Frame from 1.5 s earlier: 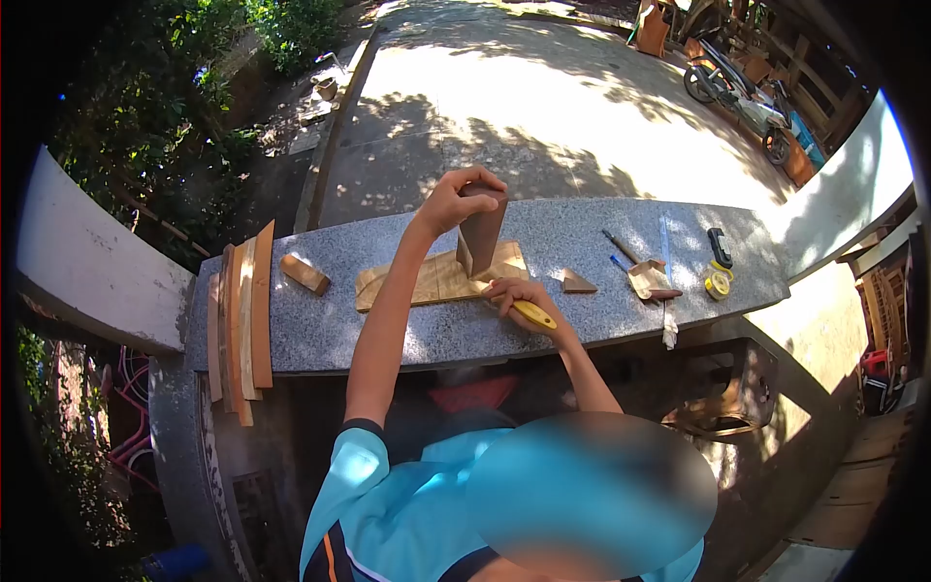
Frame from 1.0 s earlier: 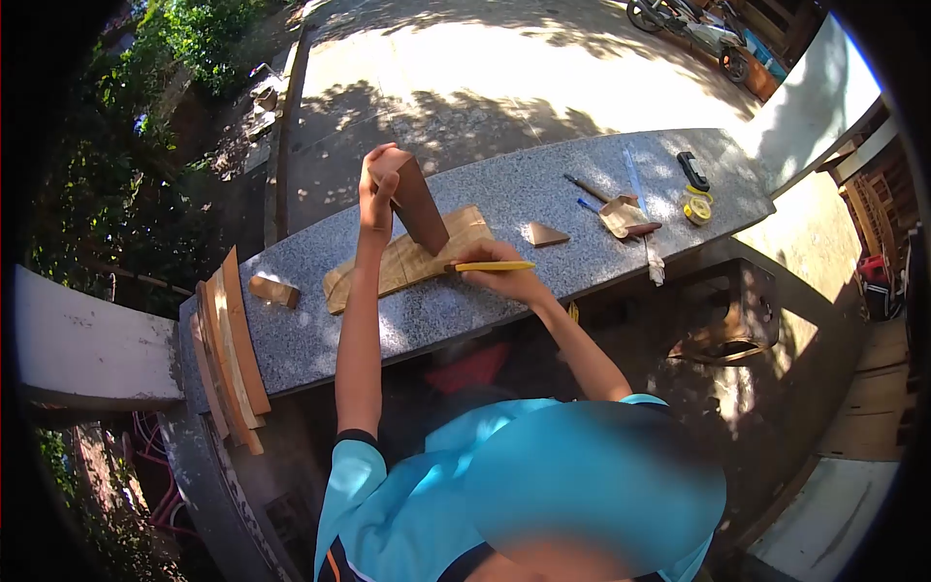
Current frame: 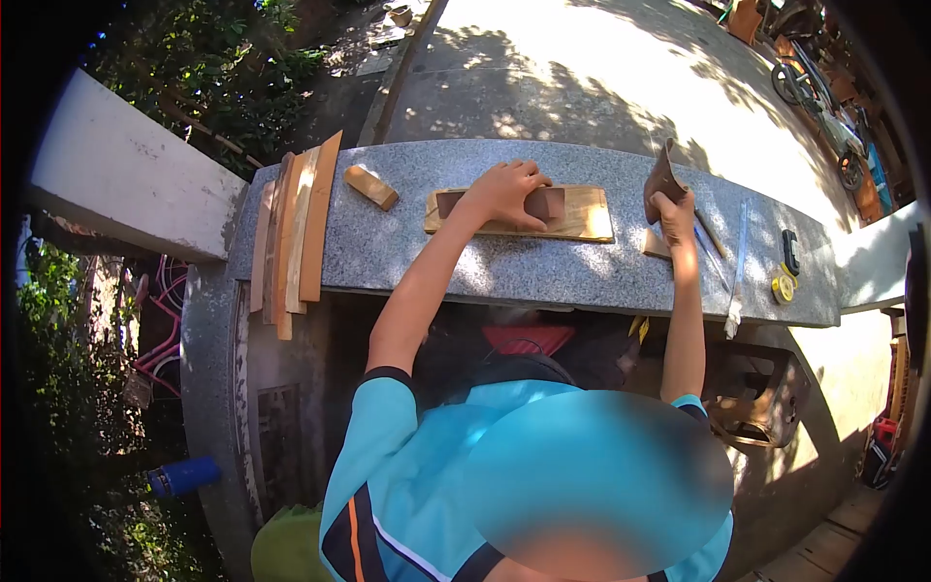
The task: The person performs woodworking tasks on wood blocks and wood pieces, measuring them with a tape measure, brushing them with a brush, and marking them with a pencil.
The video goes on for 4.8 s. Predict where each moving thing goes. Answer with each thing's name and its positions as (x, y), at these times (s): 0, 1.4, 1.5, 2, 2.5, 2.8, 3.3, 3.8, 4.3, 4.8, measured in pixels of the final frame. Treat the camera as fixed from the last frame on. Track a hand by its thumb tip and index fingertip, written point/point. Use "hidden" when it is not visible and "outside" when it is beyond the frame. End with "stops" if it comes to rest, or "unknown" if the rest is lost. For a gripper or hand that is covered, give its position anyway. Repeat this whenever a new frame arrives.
folded sandpaper sheet: (663, 178) (549, 153) (549, 157) (551, 150) (543, 139) (545, 147) (540, 170) (540, 154) (544, 174) (544, 170)
left hand: (541, 218)/(545, 183) (543, 208)/(526, 188) (544, 209)/(527, 189) (543, 209)/(526, 185) (545, 204)/(526, 179) (547, 206)/(530, 191) (543, 204)/(521, 189) (545, 208)/(523, 187) (537, 200)/(529, 133) (537, 196)/(537, 135)
right hand: (655, 192)/(654, 189) (543, 164)/(545, 153) (546, 172)/(549, 163) (548, 153)/(561, 145) (535, 147)/(543, 133) (528, 157)/(533, 141) (545, 179)/(551, 152) (537, 164)/(548, 132) (544, 190)/(553, 158) (542, 171)/(548, 144)

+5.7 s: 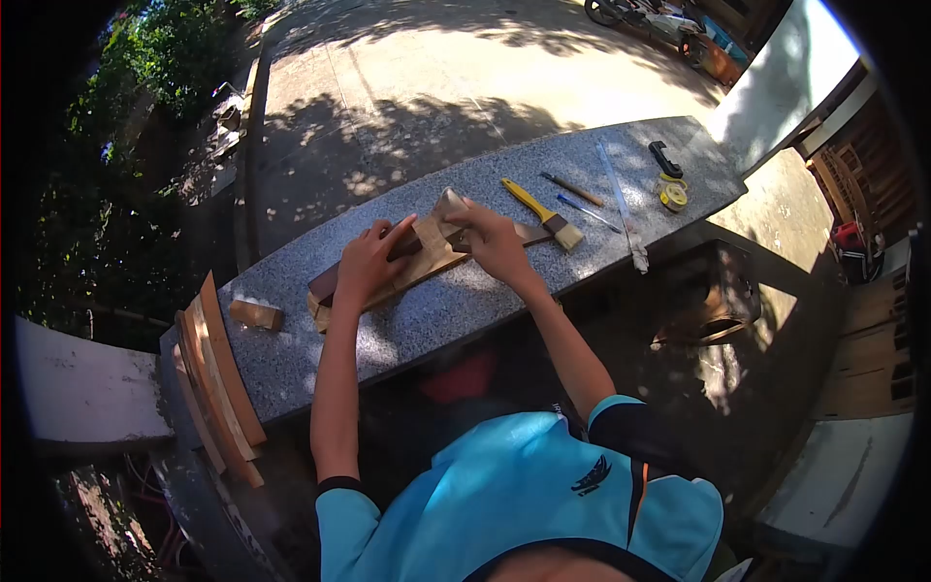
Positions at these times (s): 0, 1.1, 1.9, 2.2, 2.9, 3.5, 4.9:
dark brown wood block: (365, 262) (366, 262) (364, 264) (360, 263) (362, 264) (359, 267) (334, 245)
yellow-handled paintbrush: (544, 214) (467, 168) (352, 235) (313, 250) (354, 233) (461, 202) (403, 276)
folded sandpaper sheet: (452, 215) (607, 208) stops
left hand: (405, 259)/(413, 215) (390, 227)/(387, 212) (346, 296)/(326, 274) (343, 294)/(321, 272) (342, 302)/(323, 279) (413, 265)/(395, 236) (314, 201)/(318, 203)
right hand: (471, 233)/(454, 216) (448, 171)/(450, 160) (363, 240)/(359, 225) (312, 262)/(314, 256) (345, 240)/(351, 237) (441, 206)/(444, 202) (395, 285)/(385, 286)

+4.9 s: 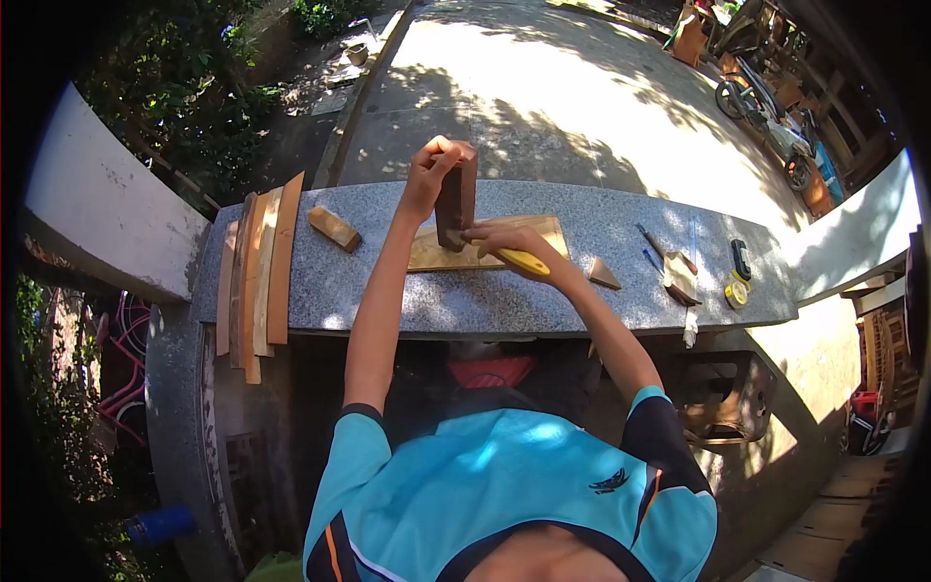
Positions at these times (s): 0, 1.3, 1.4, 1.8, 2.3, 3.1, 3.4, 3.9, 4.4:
dark brown wood block: (457, 198) (443, 192) (444, 190) (475, 193) (498, 232) (494, 237) stops
yellow-handled paintbrush: (503, 253) (496, 225) (485, 278) (534, 280) (592, 286) stops
yellow tape measure: (736, 294) (736, 294) (736, 294) (736, 294) (736, 294) (734, 273) (623, 239) (530, 211) (583, 224)
left hand: (458, 152)/(459, 156) (434, 140)/(461, 148) (424, 139)/(454, 154) (485, 194)/(479, 182) (523, 254)/(515, 215) (527, 236)/(519, 202) (609, 216)/(606, 219) (467, 205)/(471, 203) (433, 230)/(424, 233)
right hand: (494, 257)/(485, 254) (485, 234)/(481, 230) (478, 278)/(475, 275) (531, 287)/(532, 266) (633, 288)/(636, 271) (726, 265)/(734, 260) (631, 214)/(610, 236) (531, 230)/(543, 203) (581, 243)/(580, 213)

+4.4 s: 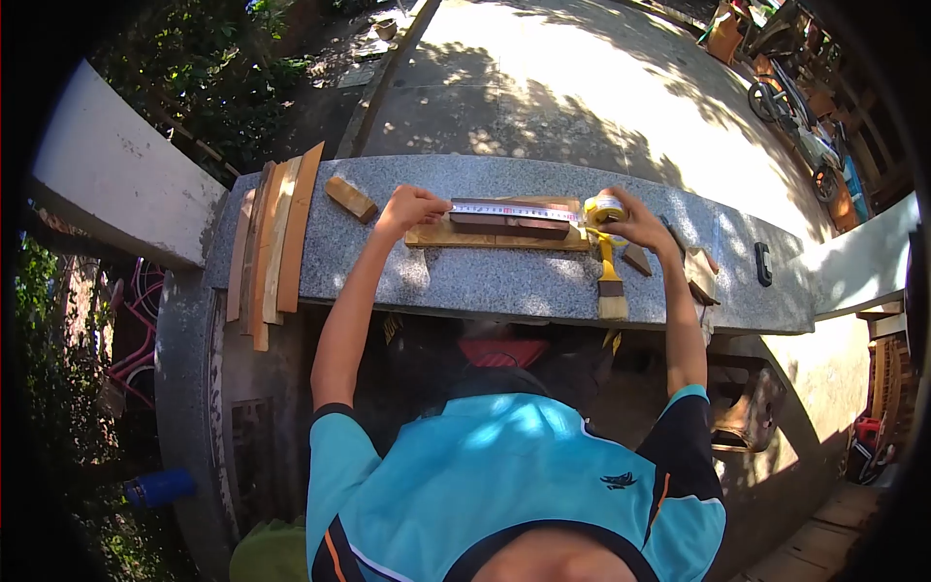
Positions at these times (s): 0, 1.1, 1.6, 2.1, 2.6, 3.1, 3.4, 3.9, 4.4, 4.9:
yellow tape measure: (605, 210) (592, 210) (589, 246) (621, 267) (605, 288) (560, 236) (566, 241) (581, 259) (554, 244) (562, 250)
left hand: (450, 205)/(442, 208) (460, 210)/(444, 211) (459, 200)/(460, 199) (513, 227)/(501, 205) (475, 184)/(488, 216) (513, 199)/(520, 215) (503, 197)/(512, 217) (480, 212)/(518, 234) stops
right hand: (602, 229)/(603, 198) (583, 209)/(575, 200) (587, 266)/(573, 234) (624, 265)/(604, 241) (605, 285)/(583, 265) (558, 243)/(543, 222) (561, 251)/(543, 228) (578, 254)/(550, 249) (553, 246)/(533, 224) (556, 258)/(534, 233)

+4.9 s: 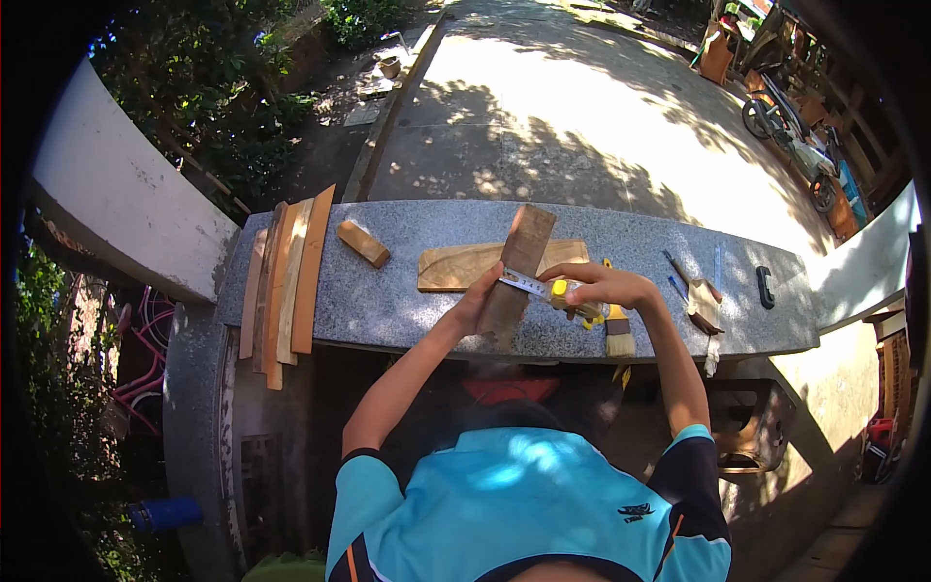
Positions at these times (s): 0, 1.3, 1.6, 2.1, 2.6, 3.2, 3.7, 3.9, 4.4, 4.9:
dark brown wood block: (515, 276) (493, 252) (486, 251) (488, 252) (483, 260) (487, 259) (498, 255) (500, 260) (496, 252) (513, 260)
yellow tape measure: (570, 295) (549, 330) (555, 337) (561, 333) (554, 336) (550, 334) (584, 321) (655, 316) (753, 315) (744, 319)
left hand: (496, 260)/(532, 279) (461, 225)/(505, 234) (450, 224)/(493, 232) (457, 225)/(498, 233) (483, 237)/(499, 242) (491, 238)/(500, 243) (492, 231)/(508, 238) (480, 226)/(512, 239) (515, 239)/(512, 230) (530, 272)/(536, 229)
right hand: (565, 303)/(543, 279) (552, 316)/(549, 303) (558, 326)/(556, 311) (564, 325)/(551, 294) (552, 335)/(545, 306) (551, 334)/(543, 307) (590, 311)/(577, 292) (660, 306)/(654, 288) (740, 310)/(762, 310) (641, 289)/(641, 271)

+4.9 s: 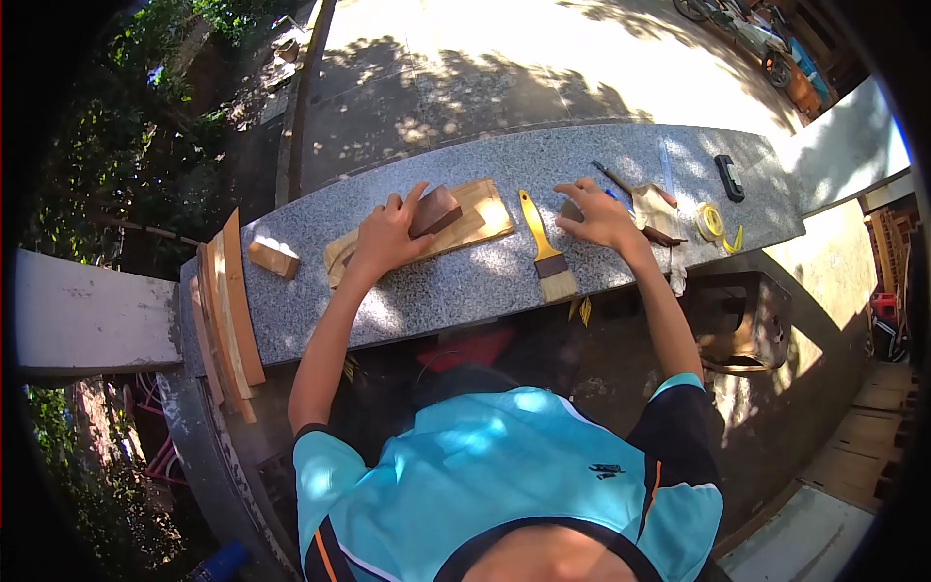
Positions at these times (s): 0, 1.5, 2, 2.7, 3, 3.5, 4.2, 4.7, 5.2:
dark brown wood block: (410, 228) (392, 237) (388, 235) (382, 244) stops
wooden-handled chisel: (614, 179) (617, 179) (593, 156) (305, 238) (253, 239) (414, 182) (399, 169) (418, 188) (410, 200)
short light wood block: (274, 258) (274, 258) (274, 258) (274, 258) (278, 255) (428, 235) (536, 196) stops
left hand: (430, 237)/(423, 188) (400, 246)/(392, 213) (406, 250)/(393, 220) (329, 245)/(305, 255) (284, 249)/(259, 258) (417, 243)/(414, 211) (405, 159)/(408, 157) (423, 161)/(415, 195) (394, 171)/(411, 205)
right hand: (566, 219)/(563, 196) (608, 176)/(615, 155) (590, 170)/(591, 156) (498, 257)/(491, 234) (460, 251)/(465, 205) (444, 214)/(439, 166) (544, 209)/(551, 211) stops

